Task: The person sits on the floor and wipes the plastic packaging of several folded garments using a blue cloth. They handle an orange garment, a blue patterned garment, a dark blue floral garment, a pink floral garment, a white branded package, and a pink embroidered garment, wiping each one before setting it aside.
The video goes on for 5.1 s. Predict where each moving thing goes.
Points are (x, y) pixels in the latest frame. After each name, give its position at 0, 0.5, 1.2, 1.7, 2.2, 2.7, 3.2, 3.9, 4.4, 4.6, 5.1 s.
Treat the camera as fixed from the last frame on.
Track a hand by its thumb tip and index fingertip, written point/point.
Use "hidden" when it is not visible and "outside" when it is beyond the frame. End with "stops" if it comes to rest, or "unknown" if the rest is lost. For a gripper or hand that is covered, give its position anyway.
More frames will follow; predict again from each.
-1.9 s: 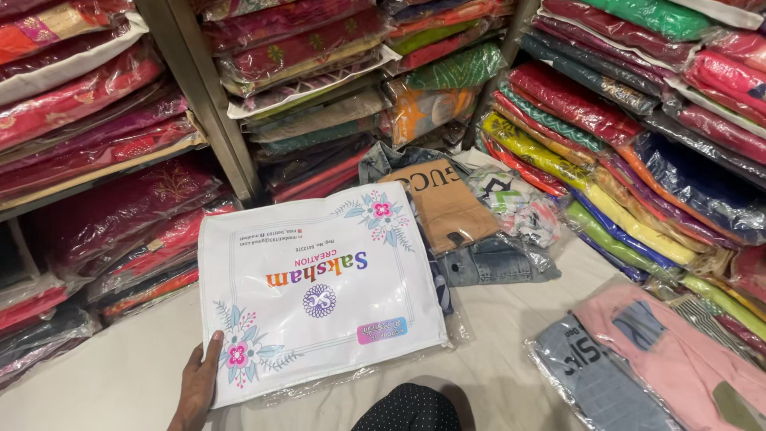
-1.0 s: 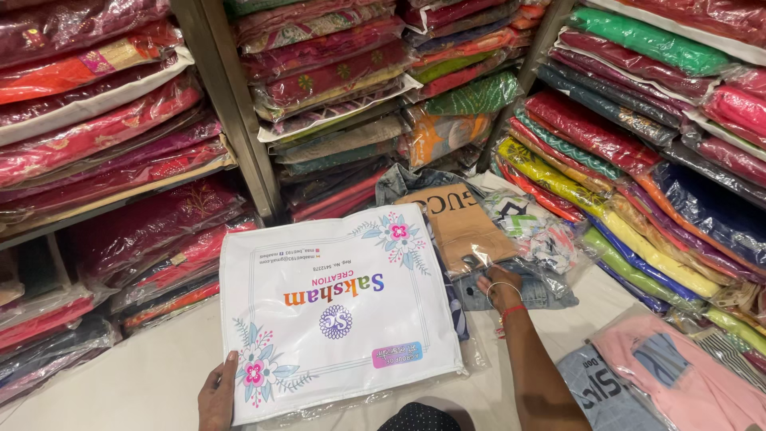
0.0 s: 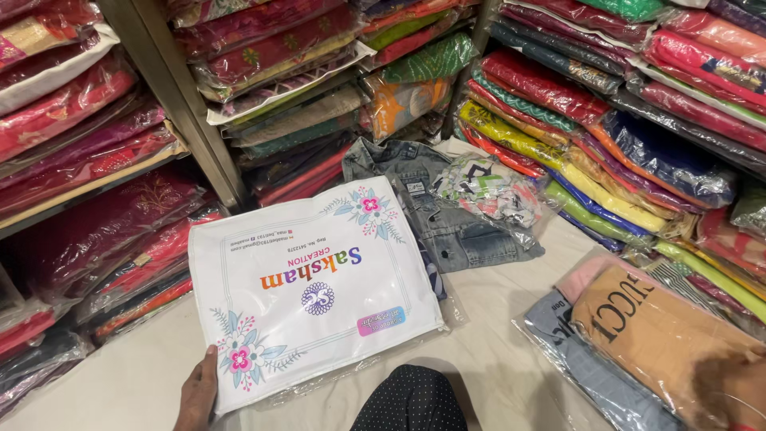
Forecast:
orange Gucci garment in plastic: (658, 338) (641, 338) (641, 338) (641, 338) (641, 338) hidden hidden hidden hidden hidden hidden
stack of garments with white Saksham package: (314, 287) (316, 291) (411, 241) (460, 212) (459, 208) (455, 212) stops
pink floral garment in plastic: (114, 225) (114, 225) (114, 225) (114, 225) (114, 225) (114, 225) (124, 240) (142, 318) (176, 393) (185, 416) (175, 402)
left hand: (213, 348)/(219, 362) (223, 332)/(245, 337) (312, 283)/(333, 279) (409, 265)/(379, 265) (357, 340)/(332, 324) (66, 359)/(26, 332) (126, 257)/(113, 236) (153, 409)/(159, 392) outside outside outside
right hand: (686, 355)/(701, 353) (423, 272)/(429, 269) (554, 220)/(544, 216) (452, 240)/(467, 212) (444, 237)/(447, 217) (183, 300)/(172, 294) (159, 236)/(121, 205) (192, 347)/(198, 296) (232, 402)/(285, 372) outside outside

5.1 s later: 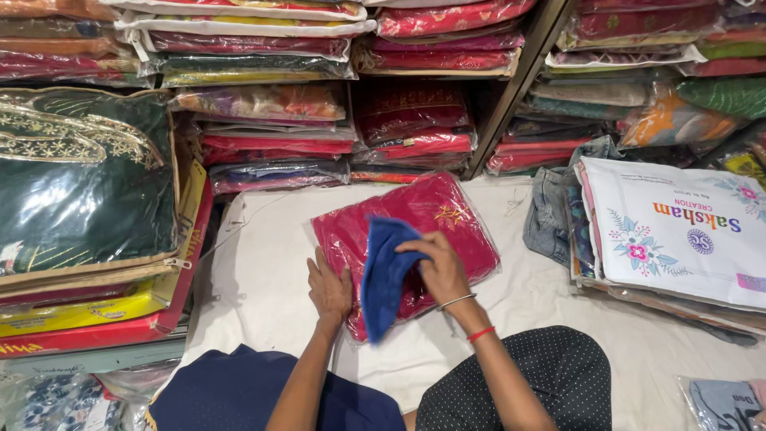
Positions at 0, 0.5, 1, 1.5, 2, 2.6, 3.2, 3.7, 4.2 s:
pink floral garment in plastic: (407, 245) (402, 258) (392, 261) (403, 265) (391, 258) (399, 254) (412, 262) (439, 206) (420, 239)
blue wiping cloth: (385, 273) (391, 243) (445, 230) (371, 237) (419, 260) (497, 257) (492, 276) (424, 274) (435, 232)
left hand: (348, 269)/(318, 249) (364, 262)/(348, 228) (363, 266)/(346, 237) (355, 276)/(320, 256) (350, 269)/(316, 252) (350, 233)/(325, 214) (430, 210)/(405, 210) (367, 169)/(367, 154) (374, 246)/(335, 238)
right hand: (429, 265)/(402, 250) (380, 250)/(385, 225) (454, 238)/(468, 217) (345, 255)/(338, 235) (392, 261)/(405, 238) (459, 262)/(496, 244) (487, 250)/(484, 250) (425, 285)/(425, 266) (418, 254)/(422, 229)

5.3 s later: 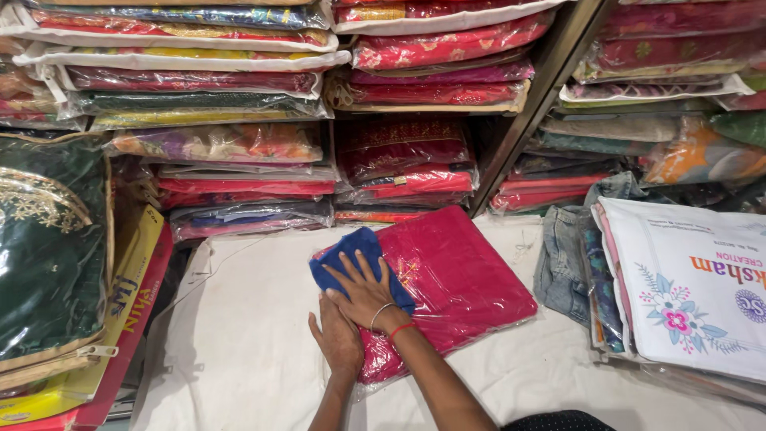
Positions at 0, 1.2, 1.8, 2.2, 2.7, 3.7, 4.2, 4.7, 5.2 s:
pink floral garment in plastic: (429, 287) (421, 290) (421, 296) (424, 300) (473, 263) (736, 293) (739, 284) (698, 279) (698, 279)
blue wiping cloth: (357, 269) (478, 286) (476, 349) (499, 390) stops
pink gold-embroidered garment in plastic: (402, 146) (402, 146) (402, 146) (402, 146) (402, 146) (402, 146) (402, 146) (402, 146) (404, 163)
left hand: (345, 305)/(331, 287) (344, 321)/(333, 297) (362, 316)/(326, 316) (371, 298)/(340, 287) (337, 313)/(338, 307) (661, 305)/(645, 255) (679, 338)/(677, 287) (368, 225)/(368, 202) (376, 183)/(380, 160)
right hand: (338, 291)/(336, 264) (453, 311)/(467, 277) (461, 379)/(487, 345) (442, 378)/(430, 327) (628, 283)/(603, 257) outside (709, 280)/(736, 263) (478, 239)/(473, 225) (431, 166)/(426, 137)

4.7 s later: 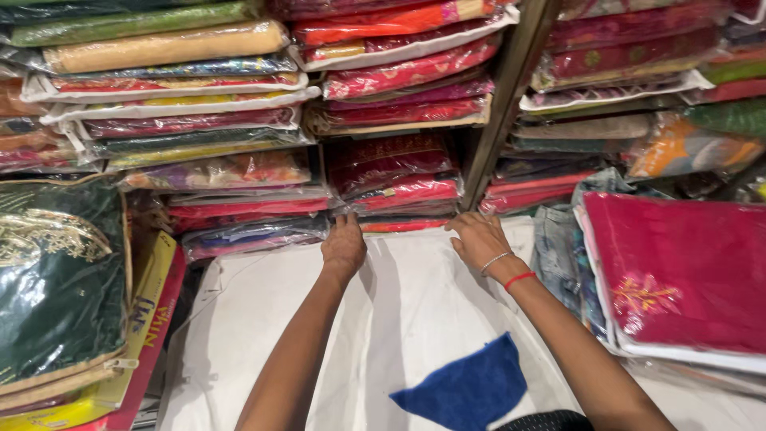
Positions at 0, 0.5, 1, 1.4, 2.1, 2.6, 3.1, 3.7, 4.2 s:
blue wiping cloth: (467, 385) (467, 385) (467, 385) (467, 385) (465, 365) (443, 300) (342, 326) (418, 274) (404, 303)
pink gold-embroidered garment in plastic: (389, 162) (388, 176) (387, 189) (371, 226) (341, 316) (348, 344) (377, 349) (365, 350) (367, 350)
left hand: (356, 235)/(355, 214) (365, 195)/(368, 174) (363, 238)/(375, 198) (357, 293)/(379, 267) (289, 353)/(251, 351) (321, 383)/(292, 343) (313, 352)/(280, 327) (310, 346)/(278, 325) (314, 347)/(286, 325)
right hand: (456, 242)/(451, 229) (415, 176)/(408, 150) (409, 232)/(404, 218) (399, 304)/(396, 301) (464, 395)/(464, 372) (440, 295)/(445, 284) (315, 346)/(312, 319) (374, 277)/(379, 260) (369, 321)/(369, 293)

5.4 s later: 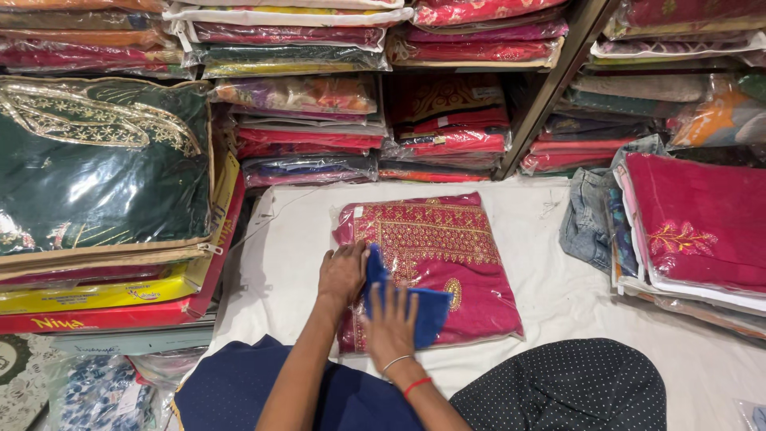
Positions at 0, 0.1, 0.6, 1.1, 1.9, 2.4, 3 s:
blue wiping cloth: (405, 302) (392, 296) (470, 239) (506, 275) (475, 231) (460, 214) (383, 200)
pink gold-embroidered garment in plastic: (425, 271) (424, 272) (418, 273) (424, 264) (424, 242) (414, 238) (424, 231)
left hand: (365, 255)/(358, 239) (358, 243)/(351, 231) (369, 254)/(350, 229) (369, 237)/(363, 231) (379, 240)/(365, 220) (385, 240)/(364, 218) (388, 239)/(360, 220)
right hand: (367, 314)/(384, 286) (347, 315)/(351, 293) (461, 225)/(470, 210) (488, 250)/(487, 245) (466, 223)/(472, 201) (426, 215)/(433, 186) (350, 213)/(343, 209)

